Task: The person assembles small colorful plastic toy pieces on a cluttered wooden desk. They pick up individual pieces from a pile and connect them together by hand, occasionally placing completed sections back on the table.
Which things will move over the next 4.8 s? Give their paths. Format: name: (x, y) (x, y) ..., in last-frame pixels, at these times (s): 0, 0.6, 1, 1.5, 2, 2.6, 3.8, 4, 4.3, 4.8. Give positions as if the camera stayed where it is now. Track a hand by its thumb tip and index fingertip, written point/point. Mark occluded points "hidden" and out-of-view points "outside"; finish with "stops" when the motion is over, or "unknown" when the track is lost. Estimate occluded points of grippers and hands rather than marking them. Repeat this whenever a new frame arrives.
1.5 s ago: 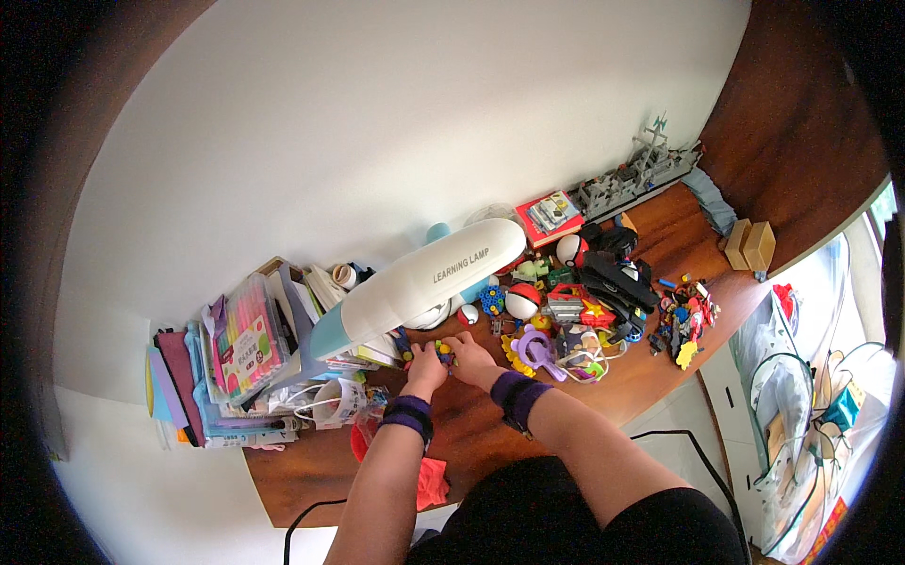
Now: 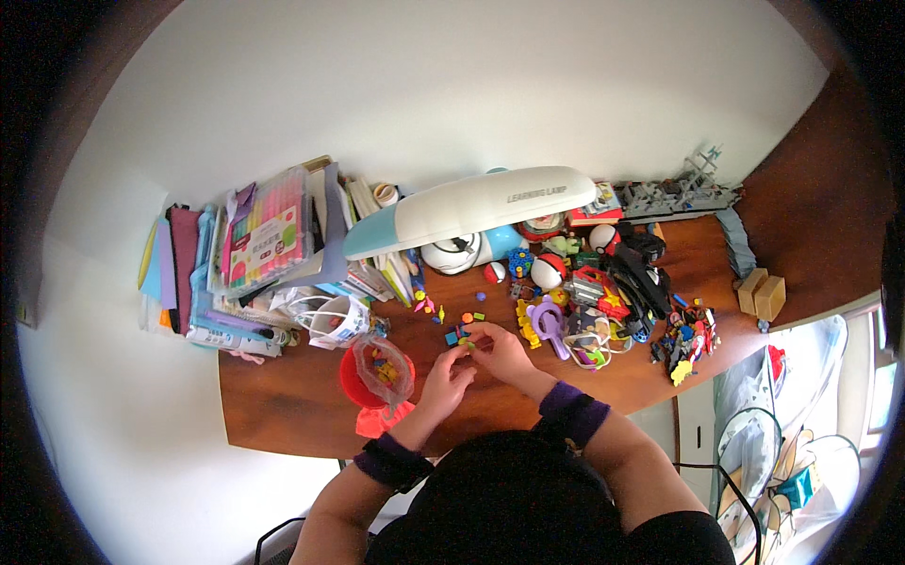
small dark blue toy piece: hidden (476, 354) (477, 355) (479, 355) (481, 357) (421, 359) hidden hidden hidden hidden
small yellow-green toy piece: (468, 345) (389, 372) hidden hidden hidden hidden hidden hidden hidden hidden
left hand: (467, 371)/(462, 346) (399, 410)/(390, 387) (418, 398)/(409, 373) (476, 374)/(469, 358) (484, 368)/(483, 357) (424, 387)/(418, 363) (473, 368)/(466, 354) (477, 363)/(475, 346) (479, 369)/(479, 356) (476, 368)/(477, 356)
right hand: (473, 352)/(468, 329) (406, 384)/(396, 365) (449, 363)/(442, 346) (491, 365)/(489, 350) (488, 368)/(487, 351) (439, 371)/(428, 350) (484, 371)/(482, 348) stops

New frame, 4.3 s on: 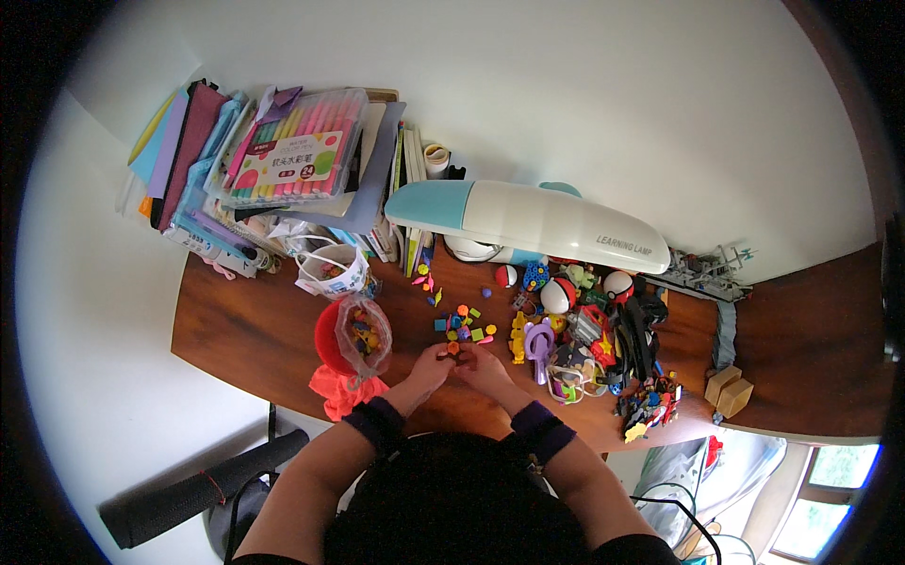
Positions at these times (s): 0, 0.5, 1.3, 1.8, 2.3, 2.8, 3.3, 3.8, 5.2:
slim pink toy piece: (486, 339) hidden hidden (481, 350) (469, 355) (442, 340) hidden hidden hidden
left hand: (451, 361)/(455, 348) (453, 363)/(457, 351) (372, 368)/(375, 344) (477, 368)/(478, 364) (476, 358)/(476, 362) (448, 364)/(452, 346) (370, 377)/(371, 352) (416, 371)/(416, 345) (452, 356)/(451, 333)
right hand: (455, 371)/(460, 346) (457, 368)/(459, 343) (424, 348)/(422, 321) (481, 358)/(486, 342) (470, 364)/(470, 353) (449, 350)/(446, 335) (385, 364)/(377, 346) (452, 344)/(450, 327) (455, 351)/(456, 329)

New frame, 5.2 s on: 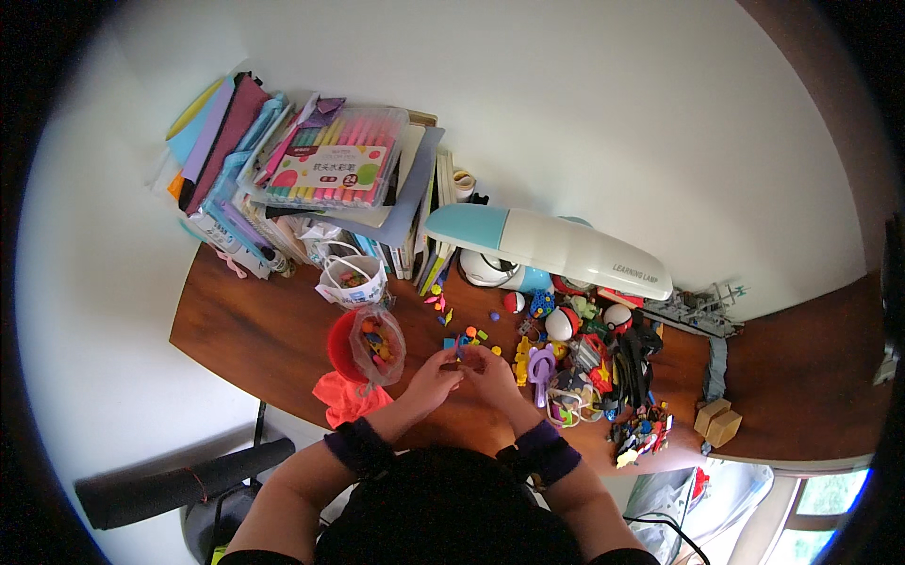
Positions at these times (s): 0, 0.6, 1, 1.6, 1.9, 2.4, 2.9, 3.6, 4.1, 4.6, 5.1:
small green toy cube: (484, 355) (484, 355) (484, 357) (483, 359) (480, 372) (479, 371) (428, 355) (375, 346) stops
small purple toy piece: (460, 347) (378, 336) hidden hidden hidden hidden hidden hidden hidden hidden hidden
left hand: (460, 373)/(460, 352) (379, 369)/(377, 343) (407, 376)/(411, 351) (481, 378)/(475, 368) (478, 380)/(472, 370) (477, 379)/(480, 371) (416, 373)/(424, 354) (364, 370)/(370, 351) (450, 374)/(452, 358) (478, 371)/(479, 355) (481, 374)/(483, 356)
right hand: (463, 369)/(465, 349) (397, 369)/(390, 338) (452, 361)/(453, 339) (479, 374)/(483, 351) (475, 382)/(482, 360) (478, 382)/(481, 360) (431, 369)/(428, 343) (409, 365)/(406, 341) (475, 355)/(480, 339) (472, 374)/(474, 353) (477, 375)/(478, 354)

